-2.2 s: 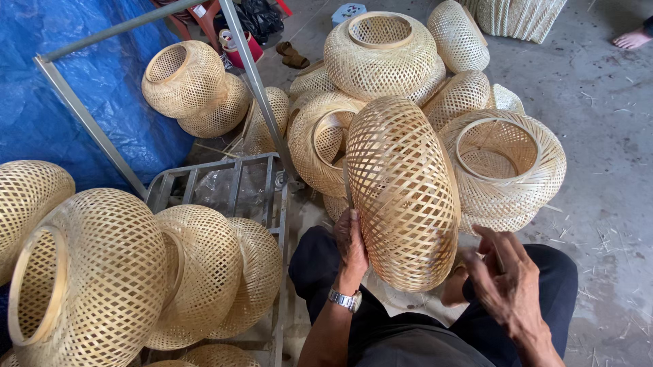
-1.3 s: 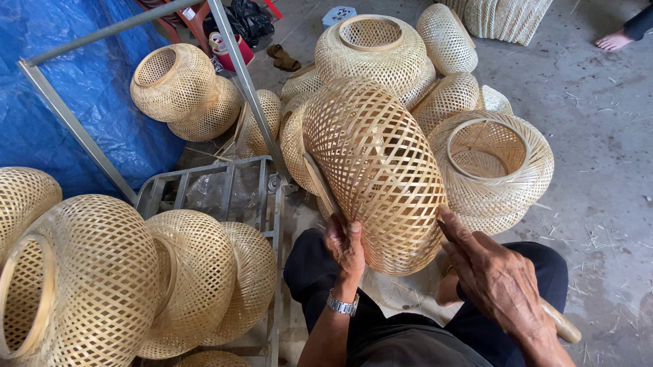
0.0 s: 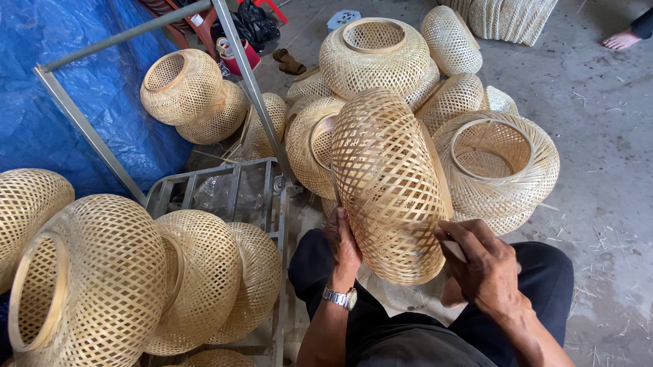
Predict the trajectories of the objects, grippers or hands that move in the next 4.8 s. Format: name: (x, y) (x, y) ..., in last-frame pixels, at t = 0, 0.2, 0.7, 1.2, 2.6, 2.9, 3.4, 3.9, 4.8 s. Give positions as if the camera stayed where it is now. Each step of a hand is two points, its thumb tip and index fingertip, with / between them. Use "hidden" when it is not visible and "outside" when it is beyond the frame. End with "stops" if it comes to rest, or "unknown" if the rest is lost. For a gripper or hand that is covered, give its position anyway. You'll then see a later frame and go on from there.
woven bamboo lampshade: (391, 187) (392, 190) (395, 189) (393, 190) (391, 191) (390, 192) (393, 201) (405, 185) (405, 176)
wooden-handled knife: (477, 258) (481, 256) (478, 265) (485, 264) (467, 263) (471, 263) (477, 263) (476, 250) (489, 265)
left hand: (339, 214)/(354, 212) (340, 215)/(356, 213) (340, 217)/(357, 216) (336, 213)/(353, 206) (344, 218)/(357, 205) (338, 215)/(356, 212) (333, 216)/(355, 207) (322, 189)/(363, 184) (352, 187)/(366, 192)
right hand: (441, 246)/(442, 224) (440, 251)/(440, 223) (437, 262)/(439, 229) (451, 250)/(454, 231) (426, 262)/(429, 236) (437, 248)/(443, 227) (451, 223)/(448, 213) (457, 235)/(452, 220) (457, 251)/(461, 229)

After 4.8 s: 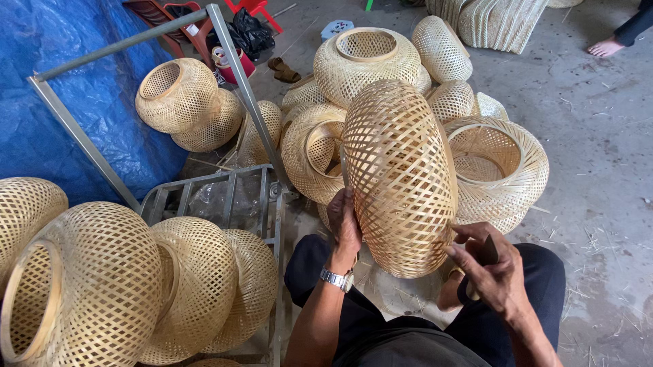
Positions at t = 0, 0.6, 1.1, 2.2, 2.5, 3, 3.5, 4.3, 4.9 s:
woven bamboo lampshade: (399, 178) (386, 175) (387, 177) (378, 191) (382, 193) (381, 195) (379, 195) (385, 196) (388, 196)
wooden-handled knife: (482, 265) (479, 259) (473, 257) (466, 257) (467, 253) (470, 249) (477, 248) (460, 251) (468, 253)
left hand: (347, 190)/(360, 195) (351, 202)/(356, 195) (342, 210)/(351, 200) (362, 214)/(360, 221) (371, 209)/(368, 213) (381, 214)/(372, 214) (368, 207)/(361, 211) (367, 212)/(363, 212) (354, 212)/(357, 209)
right hand: (450, 252)/(454, 230) (438, 253)/(448, 228) (431, 258)/(443, 230) (422, 265)/(413, 233) (421, 265)/(413, 231) (420, 258)/(415, 228) (437, 245)/(447, 225) (421, 250)/(433, 226) (426, 250)/(438, 223)

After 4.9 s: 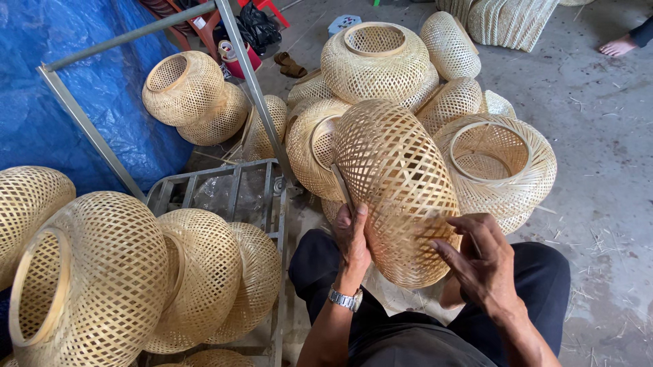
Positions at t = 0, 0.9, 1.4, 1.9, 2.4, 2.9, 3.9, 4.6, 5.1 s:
woven bamboo lampshade: (396, 193) (393, 191) (396, 191) (387, 189) (383, 189) (389, 191) (392, 176) (395, 180) (400, 188)
wooden-handled knife: (475, 251) (486, 254) (466, 252) (450, 260) (446, 265) (480, 256) (489, 237) (486, 242) (487, 235)
left hand: (361, 208)/(364, 205) (348, 209)/(358, 202) (351, 214)/(361, 205) (359, 220)/(361, 219) (361, 221)/(360, 219) (359, 217)/(360, 219) (382, 221)/(363, 224) (379, 226)/(364, 226) (371, 226)/(363, 226)
right hand: (433, 247)/(446, 221) (444, 248)/(454, 229) (424, 256)/(434, 231) (419, 259)/(427, 231) (416, 259)/(419, 234) (441, 243)/(445, 227) (442, 237)/(443, 209) (443, 236)/(446, 213) (453, 226)/(454, 207)

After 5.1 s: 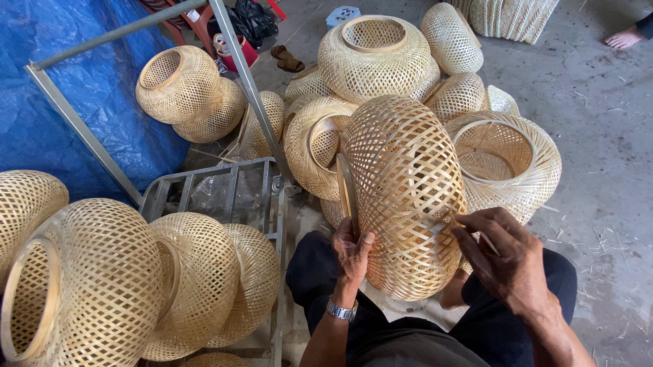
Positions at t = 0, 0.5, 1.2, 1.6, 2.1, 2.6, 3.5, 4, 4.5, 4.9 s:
woven bamboo lampshade: (401, 196) (398, 195) (389, 187) (392, 187) (397, 193) (388, 186) (401, 202) (404, 204) (399, 199) (397, 196)
wooden-handled knife: (494, 249) (494, 260) (483, 258) (492, 262) (495, 260) (486, 259) (508, 241) (512, 237) (485, 256) (492, 259)
left hand: (371, 235)/(363, 233) (379, 245)/(364, 236) (388, 246)/(378, 236) (401, 256)/(371, 241) (387, 235)/(365, 235) (403, 251)/(371, 234) (398, 245)/(368, 238) (400, 245)/(370, 238) (391, 237)/(370, 233) (391, 240)/(369, 236)
right hand: (458, 239)/(459, 218) (449, 254)/(444, 236) (450, 258)/(439, 237) (454, 257)/(439, 239) (456, 249)/(464, 228) (443, 256)/(435, 234) (458, 255)/(439, 223) (465, 255)/(438, 221) (458, 258)/(446, 240) (448, 253)/(446, 237)

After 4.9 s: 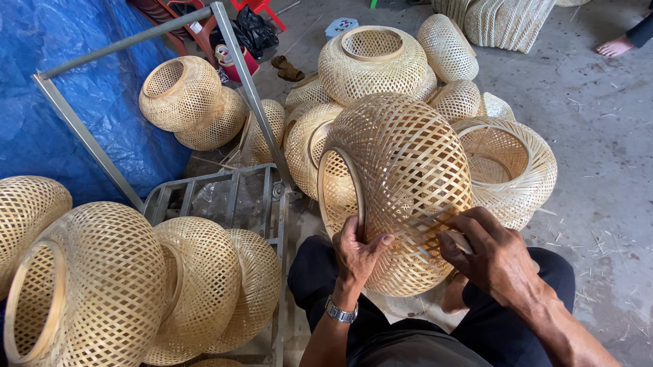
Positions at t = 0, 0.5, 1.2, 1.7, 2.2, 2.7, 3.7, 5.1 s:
woven bamboo lampshade: (396, 194) (400, 200) (404, 202) (405, 206) (401, 206) (394, 207) stops
wooden-handled knife: (488, 251) (494, 243) (495, 239) (496, 237) (494, 241) (488, 245) (483, 260) (489, 273)
left hand: (391, 236)/(369, 233) (372, 225)/(365, 230) (356, 216)/(361, 227) (361, 215)/(365, 222) (359, 211)/(362, 224) (358, 209)/(360, 226) (372, 223)/(361, 234) (353, 210)/(361, 227)
right hand: (446, 246)/(443, 231) (455, 240)/(461, 217) (451, 246)/(450, 221) (455, 250)/(435, 215) (450, 244)/(443, 209) (455, 238)/(456, 224) (450, 254)/(444, 233) (459, 238)/(468, 220)

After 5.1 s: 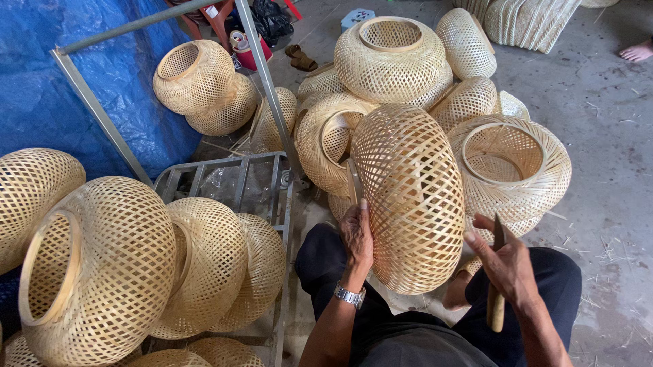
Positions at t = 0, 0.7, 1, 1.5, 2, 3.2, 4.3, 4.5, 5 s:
woven bamboo lampshade: (405, 198) (417, 200) (424, 192) (426, 195) (427, 197) (422, 198) (431, 204) (431, 208) (430, 211)
wooden-handled knife: (497, 272) (497, 283) (491, 265) (490, 261) (502, 268) (481, 280) (480, 284) stops
left hand: (363, 202)/(370, 220) (364, 198)/(378, 197) (368, 199)/(381, 197) (368, 207)/(378, 201) (365, 211)/(374, 201) (362, 213)/(369, 198) (364, 219)/(372, 206) (363, 221)/(372, 208) (371, 222)/(380, 212)
right hand: (468, 235)/(478, 218) (465, 254)/(476, 227) (450, 266)/(462, 241) (444, 267)/(458, 241) (460, 264)/(473, 242) (452, 263)/(458, 242) (434, 285)/(452, 250) (433, 286)/(451, 253) (432, 286)/(450, 257)

